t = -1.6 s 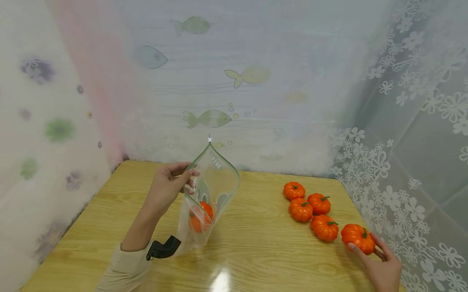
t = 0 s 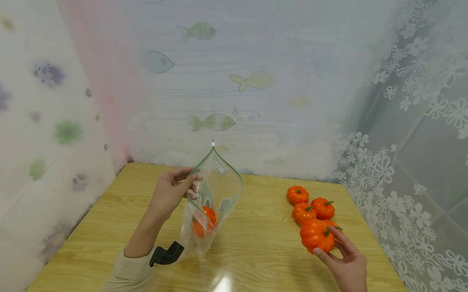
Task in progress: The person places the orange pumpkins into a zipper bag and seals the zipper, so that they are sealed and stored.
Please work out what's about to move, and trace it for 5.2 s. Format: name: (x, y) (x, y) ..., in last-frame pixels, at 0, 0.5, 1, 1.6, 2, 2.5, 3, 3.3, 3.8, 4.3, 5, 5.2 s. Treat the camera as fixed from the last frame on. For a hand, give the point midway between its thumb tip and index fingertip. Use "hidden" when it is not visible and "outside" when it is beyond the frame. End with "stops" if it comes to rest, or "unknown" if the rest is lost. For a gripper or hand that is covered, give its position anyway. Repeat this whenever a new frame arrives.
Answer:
clear zipper bag with green trim: (211, 200) (209, 202) (208, 203) (209, 205) (210, 206) (211, 208) (209, 211) (206, 216) (209, 215) stops
small orange pumpkin: (204, 221) (204, 222) (203, 224) (203, 225) (204, 227) (205, 227) (205, 228) (203, 231) (203, 228) (200, 228) (198, 224) (198, 224)
small orange pumpkin: (317, 236) (295, 240) (275, 239) (261, 224) (255, 218) (240, 212) (230, 204) (224, 204) (227, 199) stops
left hand: (196, 173) (195, 174) (194, 177) (196, 178) (198, 180) (200, 182) (203, 183) (204, 185) (206, 184) stops
right hand: (320, 236) (299, 239) (280, 238) (266, 224) (260, 218) (244, 212) (234, 204) (228, 202) (228, 197) (228, 198) stops

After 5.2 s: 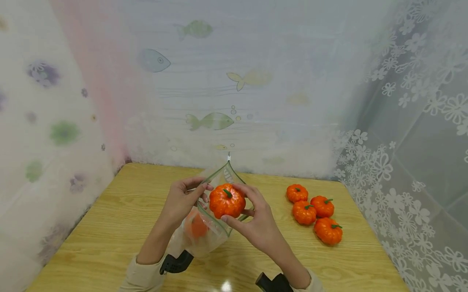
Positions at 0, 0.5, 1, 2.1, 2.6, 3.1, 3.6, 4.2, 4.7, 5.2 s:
small orange pumpkin: (227, 201) (226, 201) (225, 202) (223, 204) (215, 216) (202, 232) stops
right hand: (223, 199) (221, 199) (221, 200) (219, 201) (221, 199) (226, 197) (255, 196) (281, 209) (304, 217) (331, 220)

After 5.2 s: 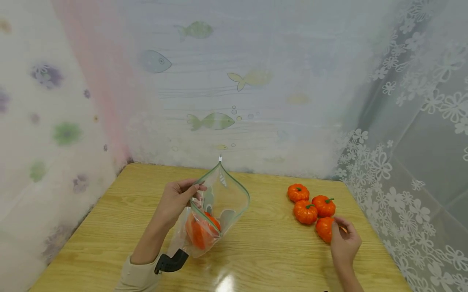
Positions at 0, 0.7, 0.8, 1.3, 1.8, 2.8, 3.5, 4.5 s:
small orange pumpkin: (327, 230) (327, 230) (327, 230) (328, 228) (328, 229) (332, 230) (328, 230) (314, 232)
right hand: (332, 219) (333, 220) (331, 221) (329, 223) (329, 224) (334, 228) (329, 228) (315, 231)

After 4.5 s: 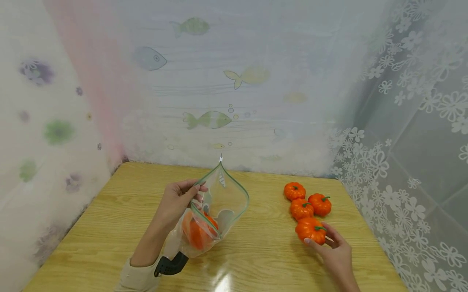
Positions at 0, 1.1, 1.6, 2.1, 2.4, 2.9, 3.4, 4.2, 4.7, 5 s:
small orange pumpkin: (311, 231) (273, 241) (258, 238) (256, 224) (252, 215) (245, 208) (233, 204) (228, 199) (224, 202) (222, 205)
right hand: (311, 229) (275, 237) (260, 235) (258, 222) (255, 215) (248, 207) (236, 203) (230, 198) (224, 202) (223, 203)

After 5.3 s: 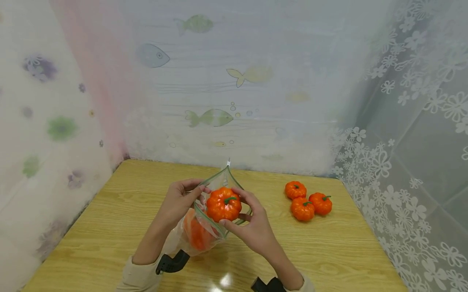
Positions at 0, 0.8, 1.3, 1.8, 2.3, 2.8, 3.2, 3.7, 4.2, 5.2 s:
clear zipper bag with green trim: (208, 213) (207, 213) (207, 213) (211, 211) (213, 202) (213, 195) (213, 191) (211, 198) (211, 201) (211, 202)
small orange pumpkin: (200, 234) (198, 235) (199, 235) (197, 235) (199, 231) (197, 226) (198, 224) (194, 229) (194, 232) (195, 233)
small orange pumpkin: (224, 206) (220, 208) (220, 209) (218, 218) (218, 210) (214, 206) (214, 203) (212, 208) (212, 212) (213, 212)
left hand: (205, 186) (204, 186) (205, 185) (203, 184) (200, 173) (197, 165) (196, 162) (196, 169) (198, 174) (198, 177)
right hand: (223, 203) (217, 206) (217, 205) (230, 199) (264, 194) (295, 198) (303, 202) (303, 206) (302, 207) (298, 207)

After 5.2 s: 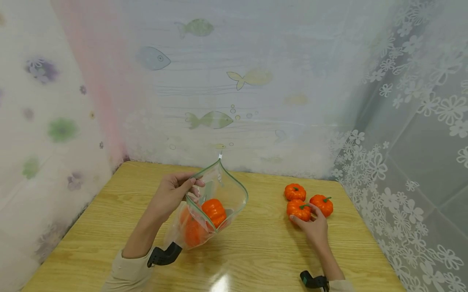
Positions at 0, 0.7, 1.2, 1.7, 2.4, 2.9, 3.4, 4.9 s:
small orange pumpkin: (213, 213) (213, 216) (213, 216) (213, 217) (213, 217) (214, 218) (214, 223) (214, 228)
small orange pumpkin: (298, 211) (290, 208) (283, 207) (278, 207) (263, 212) (250, 211) (229, 208) (227, 207)
left hand: (197, 179) (199, 181) (199, 181) (200, 181) (200, 182) (202, 183) (205, 185) (208, 183)
right hand: (297, 209) (289, 207) (283, 206) (279, 206) (264, 211) (254, 211) (235, 208) (226, 205)

